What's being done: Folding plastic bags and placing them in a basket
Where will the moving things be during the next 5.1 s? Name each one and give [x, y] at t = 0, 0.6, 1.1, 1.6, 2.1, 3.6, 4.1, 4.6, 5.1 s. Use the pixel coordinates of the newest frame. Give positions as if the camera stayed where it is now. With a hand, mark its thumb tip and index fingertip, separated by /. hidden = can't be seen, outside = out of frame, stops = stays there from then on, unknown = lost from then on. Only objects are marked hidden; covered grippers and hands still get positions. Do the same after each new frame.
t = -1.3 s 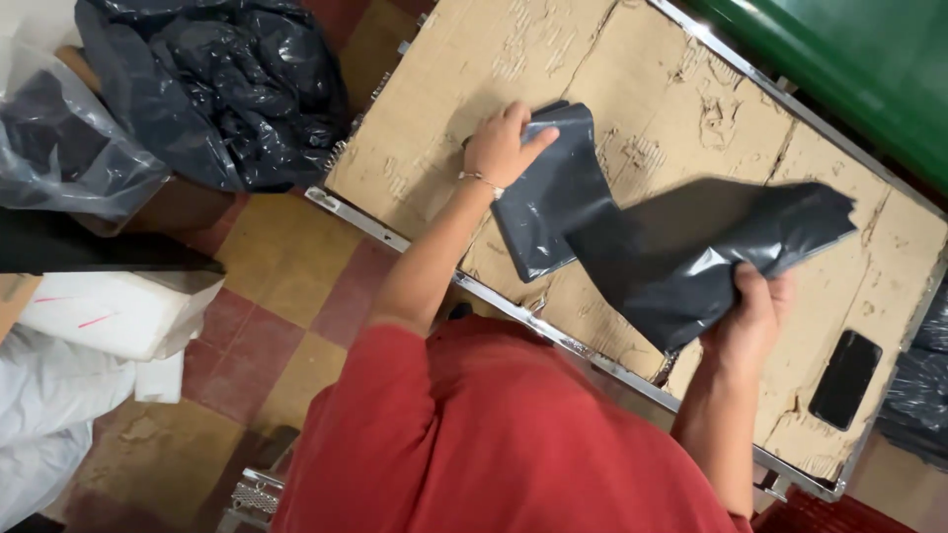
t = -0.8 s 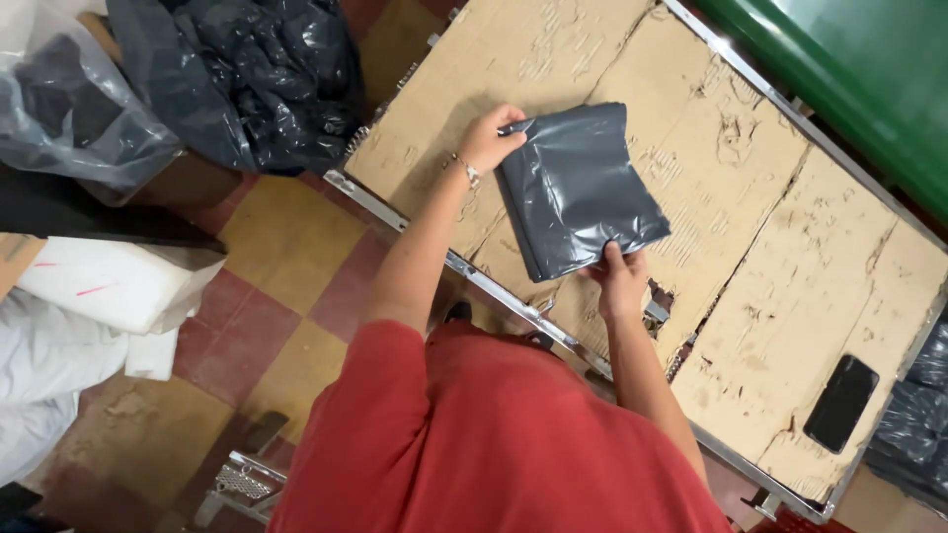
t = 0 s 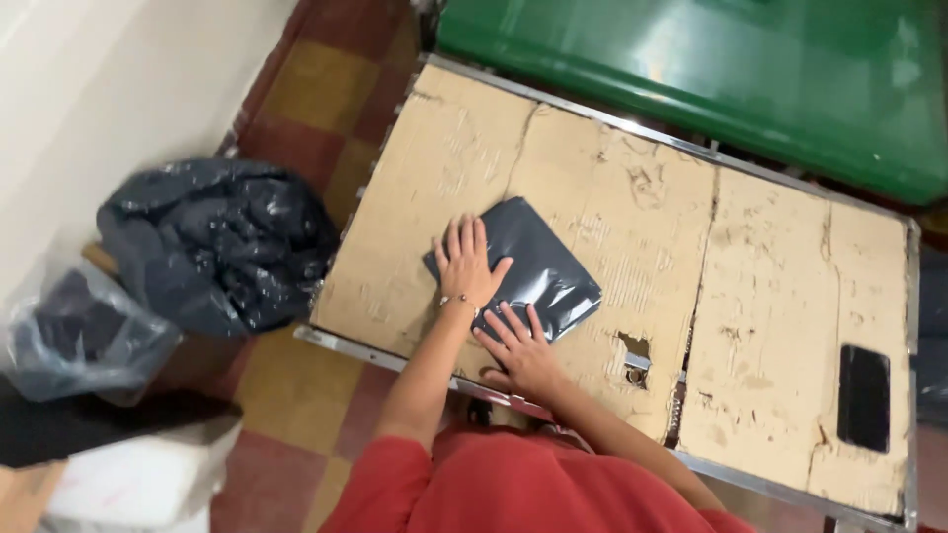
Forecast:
folded black plastic bag: [521, 269] [538, 312] outside outside outside outside outside outside outside
left hand: [508, 260]/[478, 220] [546, 288]/[549, 264] [904, 522]/outside outside outside outside outside outside outside
right hand: [480, 376]/[473, 331] [569, 334]/[612, 285] outside outside outside outside outside outside outside

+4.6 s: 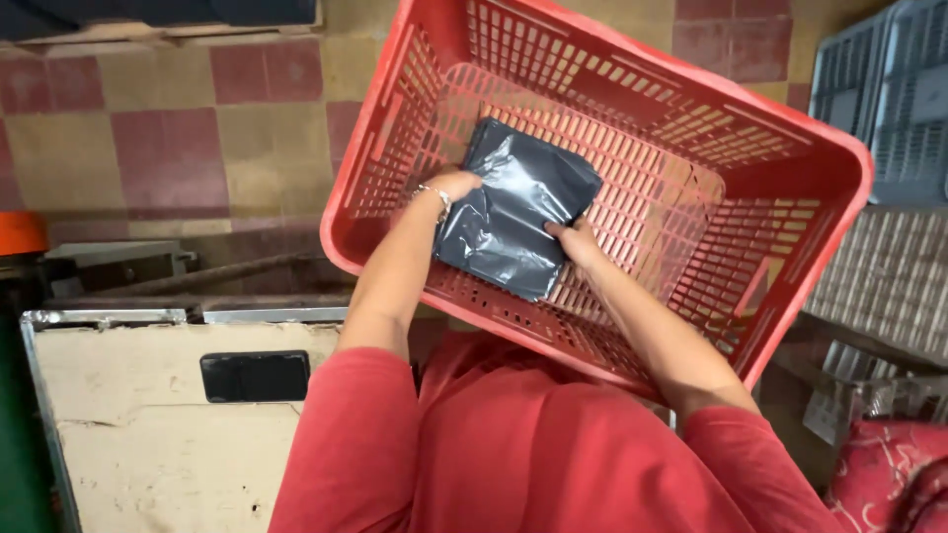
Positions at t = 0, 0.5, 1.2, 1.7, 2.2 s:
folded black plastic bag: [514, 209] [514, 214] [520, 209] [505, 206] [494, 215]
left hand: [486, 193]/[466, 187] [481, 190]/[463, 183] [486, 188]/[475, 183] [473, 199]/[466, 201] [505, 261]/[477, 259]
right hand: [535, 224]/[550, 216] [542, 218]/[564, 217] [542, 221]/[559, 211] [554, 205]/[567, 179] [510, 212]/[495, 162]

